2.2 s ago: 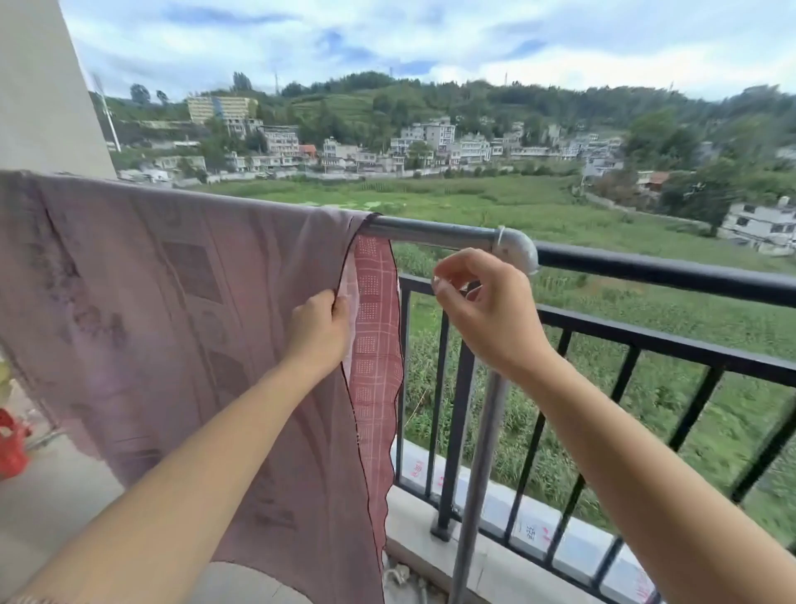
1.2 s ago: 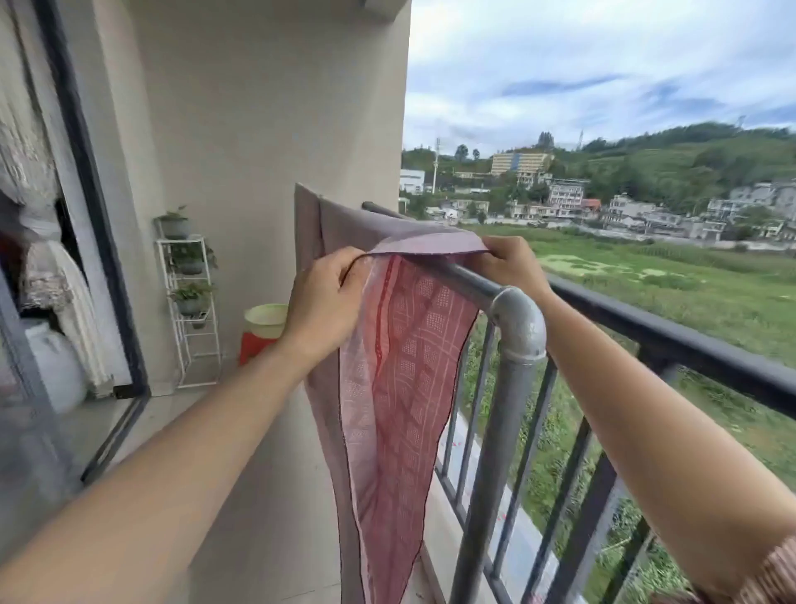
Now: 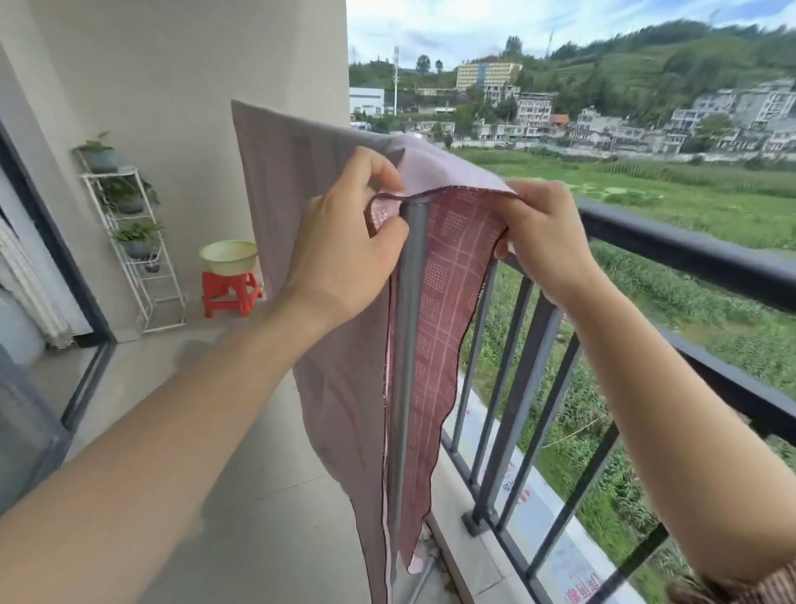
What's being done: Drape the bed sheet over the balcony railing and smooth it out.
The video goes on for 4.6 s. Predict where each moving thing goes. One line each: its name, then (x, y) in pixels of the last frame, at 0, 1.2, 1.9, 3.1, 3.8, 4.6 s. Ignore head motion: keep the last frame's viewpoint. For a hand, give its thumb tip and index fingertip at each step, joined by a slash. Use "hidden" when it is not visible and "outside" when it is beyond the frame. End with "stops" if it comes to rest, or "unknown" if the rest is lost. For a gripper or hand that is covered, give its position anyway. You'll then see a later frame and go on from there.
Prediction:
pink patterned bed sheet: (367, 324) (458, 279) (458, 279) (458, 279) (458, 279) (234, 136)
left hand: (392, 214)/(392, 190) (188, 203)/(193, 194) (183, 182)/(183, 179) (199, 130)/(200, 127) (225, 116)/(229, 116) (232, 120)/(234, 124)
right hand: (482, 190)/(494, 234) (237, 176)/(251, 160) (212, 182)/(222, 166) (212, 119)/(216, 110) (229, 98)/(231, 97) (236, 95)/(237, 97)

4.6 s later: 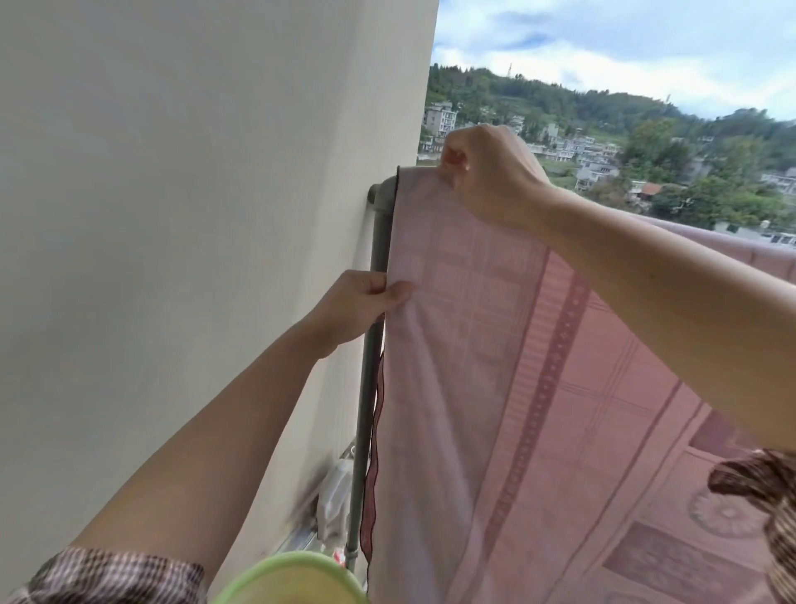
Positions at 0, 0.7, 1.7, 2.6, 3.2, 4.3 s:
pink patterned bed sheet: (560, 399) (541, 347) (500, 372) (524, 372) (762, 469) (762, 469)
left hand: (411, 282)/(417, 299) (387, 169)/(390, 178) (341, 317)/(354, 328) (322, 310)/(333, 317) (538, 221)/(542, 170) unknown
right hand: (457, 165)/(447, 175) (425, 169)/(457, 195) (421, 157)/(414, 163) (402, 158)/(416, 186) (697, 221)/(695, 228) unknown

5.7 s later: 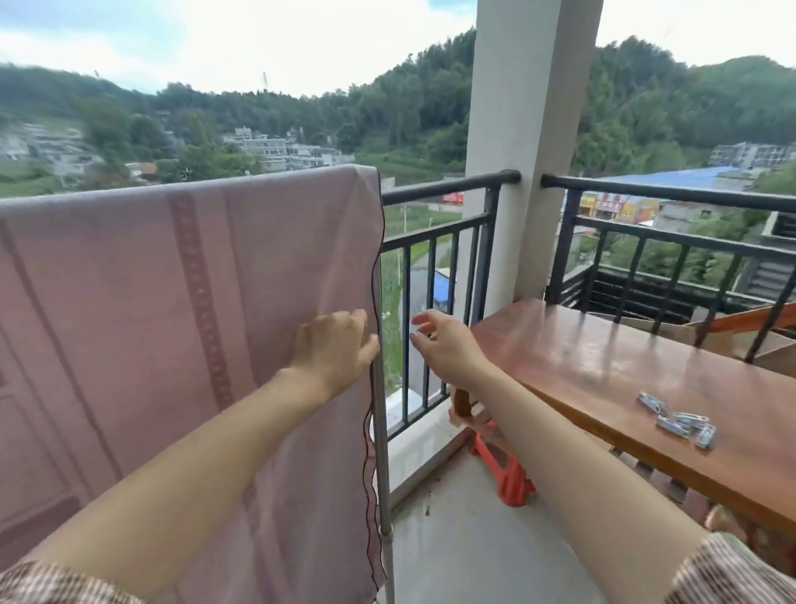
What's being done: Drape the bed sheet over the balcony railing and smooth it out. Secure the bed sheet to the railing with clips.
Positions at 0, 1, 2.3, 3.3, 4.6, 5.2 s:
pink patterned bed sheet: (193, 380) (193, 418) (245, 391) (311, 318) stops
light gray clothes clip: (652, 403) (652, 403) (652, 403) (652, 403) (639, 391) (531, 350)
left hand: (376, 331)/(359, 331) (380, 317)/(378, 332) (402, 220)/(383, 243) (464, 319)/(457, 318) (611, 412)/(595, 396) (514, 369)/(507, 361)
right hand: (410, 328)/(410, 318) (373, 310)/(368, 311) (377, 192)/(358, 184) (477, 295)/(476, 300) (641, 392)/(645, 393) (525, 359)/(533, 361)

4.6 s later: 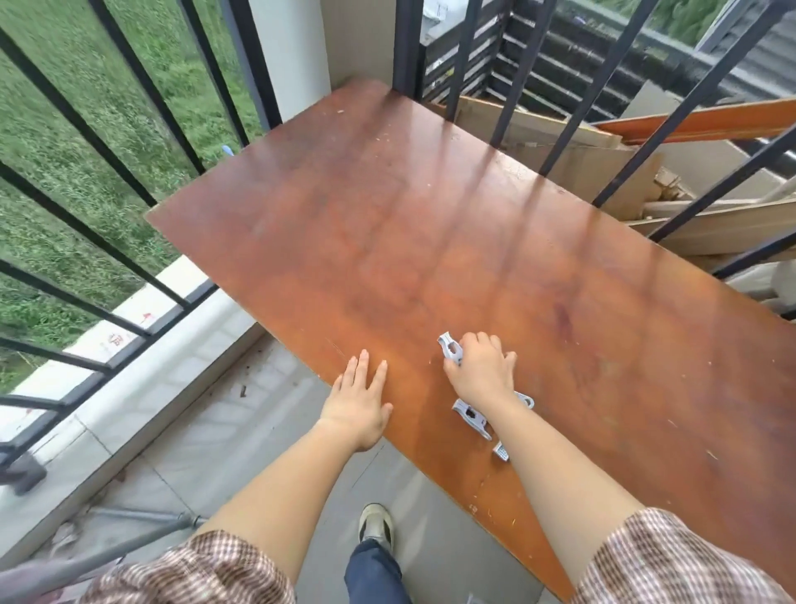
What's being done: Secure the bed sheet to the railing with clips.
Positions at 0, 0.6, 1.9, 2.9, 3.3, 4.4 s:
light gray clothes clip: (453, 349) outside hidden hidden hidden hidden
left hand: (389, 397)/(379, 355) outside/(1, 473) unknown
right hand: (453, 353)/(463, 349) (79, 442)/(119, 432) unknown

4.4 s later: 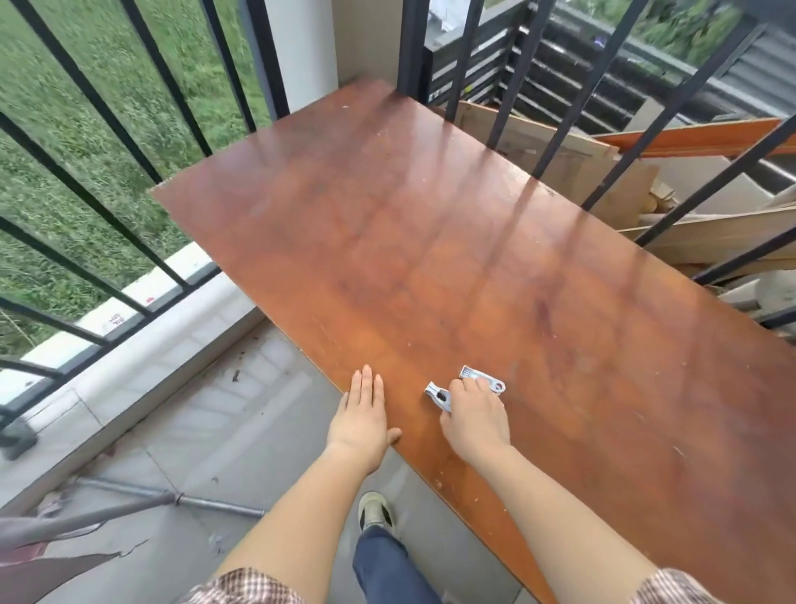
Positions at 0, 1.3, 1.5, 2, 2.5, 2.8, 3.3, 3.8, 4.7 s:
pink patterned bed sheet: (44, 567) (44, 567) hidden hidden outside outside outside stops
light gray clothes clip: (440, 397) outside outside outside outside outside stops
light gray clothes clip: (483, 380) (483, 380) (483, 380) (483, 380) (483, 380) (483, 380) (483, 380) (478, 381) (294, 385)
left hand: (399, 418)/(375, 369) outside outside outside outside outside (180, 456)/(200, 427) (401, 406)/(391, 369) (221, 427)/(226, 405)
right hand: (448, 401)/(451, 392) outside outside outside outside outside (269, 452)/(277, 429) (481, 393)/(485, 374) (295, 389)/(304, 387)

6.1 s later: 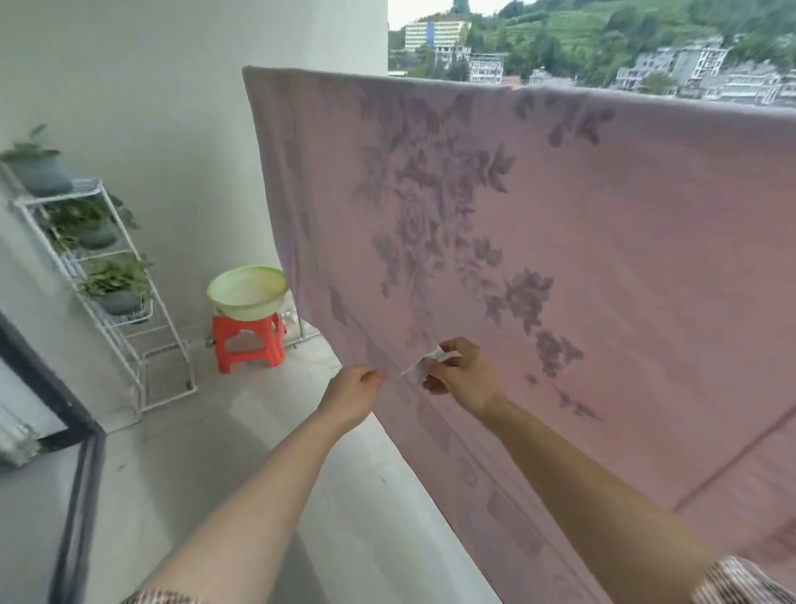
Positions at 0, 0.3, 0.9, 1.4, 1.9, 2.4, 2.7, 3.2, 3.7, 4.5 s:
pink patterned bed sheet: (535, 286) (535, 286) (535, 286) (535, 286) (535, 286) (263, 125) (266, 128) (258, 125) stops
light gray clothes clip: (427, 362) (314, 265) (211, 188) (216, 156) (227, 134) (253, 132) (259, 138) (247, 130) (241, 126) (242, 123)
left hand: (379, 377)/(384, 390) (299, 280)/(312, 291) (221, 198)/(230, 214) (225, 164)/(231, 173) (233, 136)/(242, 147) (262, 136)/(272, 144) (267, 141)/(278, 151) (260, 139)/(262, 144) (252, 137)/(256, 134) (253, 133)/(258, 132)
right hand: (425, 360)/(434, 351) (325, 276)/(332, 268) (227, 203)/(226, 198) (247, 167)/(249, 162) (254, 131)/(252, 129) (254, 121)/(257, 118) (260, 121)/(266, 124) (263, 120)/(256, 115) (261, 119)/(259, 121) (257, 122)/(258, 123)

